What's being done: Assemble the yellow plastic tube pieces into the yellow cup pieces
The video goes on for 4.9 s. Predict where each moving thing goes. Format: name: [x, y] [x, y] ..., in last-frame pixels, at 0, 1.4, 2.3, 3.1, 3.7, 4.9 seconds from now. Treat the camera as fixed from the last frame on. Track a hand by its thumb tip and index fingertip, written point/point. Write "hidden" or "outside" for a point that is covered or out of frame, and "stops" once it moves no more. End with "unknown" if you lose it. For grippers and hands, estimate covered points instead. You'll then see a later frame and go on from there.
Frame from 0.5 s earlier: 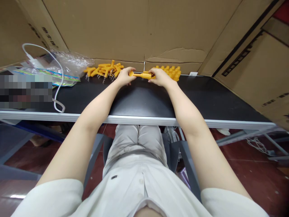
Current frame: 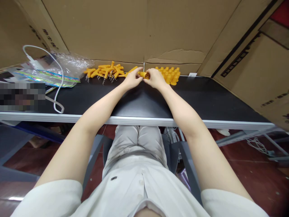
yellow T-handle corkscrew piece: [137, 72] [143, 72] stops
yellow T-handle corkscrew piece: hidden [123, 76] [123, 76] [123, 77] hidden [129, 68]
yellow plastic cup piece: hidden hidden [156, 79] [156, 79] [155, 82] [148, 80]
left hand: [141, 79]/[144, 69] [141, 74]/[145, 70] [142, 81]/[143, 73] [124, 79]/[124, 76] unknown
right hand: [142, 79]/[144, 75] [160, 71]/[157, 70] [155, 80]/[152, 73] [155, 74]/[152, 71] [153, 80]/[156, 77] [146, 85]/[146, 81]

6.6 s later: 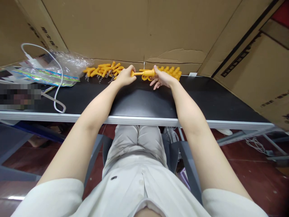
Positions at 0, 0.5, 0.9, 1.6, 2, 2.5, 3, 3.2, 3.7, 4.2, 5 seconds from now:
left hand: [134, 80]/[136, 74] [134, 81]/[136, 73] [133, 81]/[134, 73] [134, 81]/[136, 74] [132, 79]/[133, 74] [135, 79]/[135, 74] [136, 79]/[135, 71] [136, 79]/[136, 70] [138, 77]/[137, 72] [137, 79]/[137, 72] [137, 78]/[140, 68]
right hand: [148, 63]/[149, 79] [149, 62]/[151, 78] [149, 68]/[150, 74] [146, 63]/[149, 76] [143, 70]/[148, 73] [145, 76]/[145, 72] [146, 75]/[146, 73] [148, 76]/[147, 74] [148, 76]/[147, 74] [144, 76]/[145, 76] [145, 82]/[149, 80]

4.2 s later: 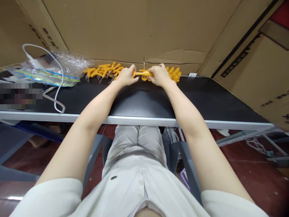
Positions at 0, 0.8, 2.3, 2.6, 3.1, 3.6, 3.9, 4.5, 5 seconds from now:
yellow T-handle corkscrew piece: [136, 74] [137, 71] [130, 67] [132, 67] [140, 71] stops
yellow plastic cup piece: [148, 74] [149, 76] [135, 71] [136, 70] [142, 75] stops
yellow T-handle corkscrew piece: hidden hidden hidden hidden hidden hidden [117, 74] [120, 65] [122, 64]
yellow plastic cup piece: hidden hidden [160, 81] [160, 81] [160, 81] [160, 81] [160, 81] [155, 81] [147, 80]
right hand: [144, 77]/[145, 76] [145, 82]/[149, 80] [157, 74]/[159, 72] [159, 78]/[159, 75] [162, 79]/[159, 75] [161, 80]/[159, 75] [161, 79]/[160, 74] [157, 81]/[155, 75] [144, 85]/[146, 83]

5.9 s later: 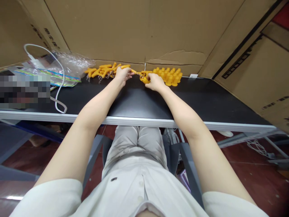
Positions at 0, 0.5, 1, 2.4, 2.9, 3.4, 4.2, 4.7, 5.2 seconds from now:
yellow T-handle corkscrew piece: [129, 69] [131, 69] [135, 70] [137, 74] stops
yellow plastic cup piece: [145, 80] [149, 78] stops
left hand: [132, 70]/[127, 63] [134, 68]/[133, 65] [135, 69]/[136, 67] [137, 81]/[137, 73] [135, 84]/[137, 75] [135, 83]/[137, 75] [136, 80]/[135, 73] stops
right hand: [147, 85]/[145, 81] [150, 85]/[150, 78] [153, 82]/[151, 77] [149, 64]/[150, 76] [147, 72]/[150, 80] [145, 73]/[151, 76] [147, 73]/[150, 77] [146, 71]/[150, 77] [147, 70]/[149, 78]

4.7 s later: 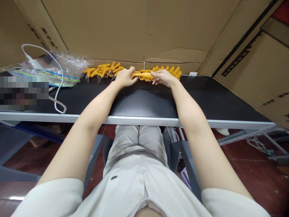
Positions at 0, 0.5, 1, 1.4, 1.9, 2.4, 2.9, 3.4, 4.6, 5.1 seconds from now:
yellow T-handle corkscrew piece: [135, 74] [135, 74] [135, 74] [135, 74] [136, 74] [140, 60] [136, 70] [134, 70] hidden [138, 70]
yellow plastic cup piece: [148, 75] [148, 76] [147, 75] [147, 76] [148, 76] [151, 63] [143, 71] [138, 72] hidden [138, 76]
left hand: [136, 79]/[134, 72] [135, 79]/[134, 73] [136, 79]/[134, 71] [135, 79]/[134, 71] [136, 79]/[134, 71] [139, 68]/[136, 56] [142, 66]/[139, 66] [136, 69]/[137, 69] unknown
right hand: [145, 69]/[149, 75] [146, 68]/[149, 77] [145, 70]/[149, 76] [147, 69]/[148, 77] [149, 70]/[148, 75] [144, 63]/[149, 61] [140, 77]/[135, 67] [165, 69]/[160, 65] [160, 74]/[160, 72] [157, 76]/[159, 73]

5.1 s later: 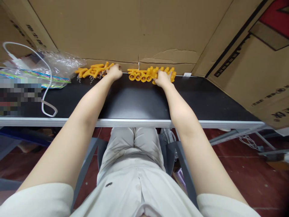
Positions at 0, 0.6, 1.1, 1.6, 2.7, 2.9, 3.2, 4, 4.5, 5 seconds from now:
yellow T-handle corkscrew piece: hidden [104, 71] [105, 68] [107, 62] [120, 76] [122, 78] [126, 81] [126, 83] [130, 79] [131, 77]
yellow plastic cup piece: [154, 80] [154, 80] [154, 80] [154, 80] [152, 78] [148, 77] [144, 79] [143, 80] [143, 77] [143, 74]
left hand: [124, 69]/[119, 67] [119, 72]/[116, 71] [116, 65]/[113, 70] [103, 57]/[104, 59] [125, 78]/[126, 76] [128, 81]/[129, 78] [131, 84]/[133, 82] [128, 86]/[125, 82] [126, 84]/[130, 79] [130, 81]/[131, 79]
right hand: [151, 76]/[154, 74] [151, 77]/[153, 74] [153, 79]/[153, 75] [152, 79]/[153, 76] [149, 82]/[150, 77] [149, 80]/[146, 76] [147, 81]/[145, 79] [145, 82]/[141, 79] [143, 79]/[141, 75] [141, 76]/[141, 72]

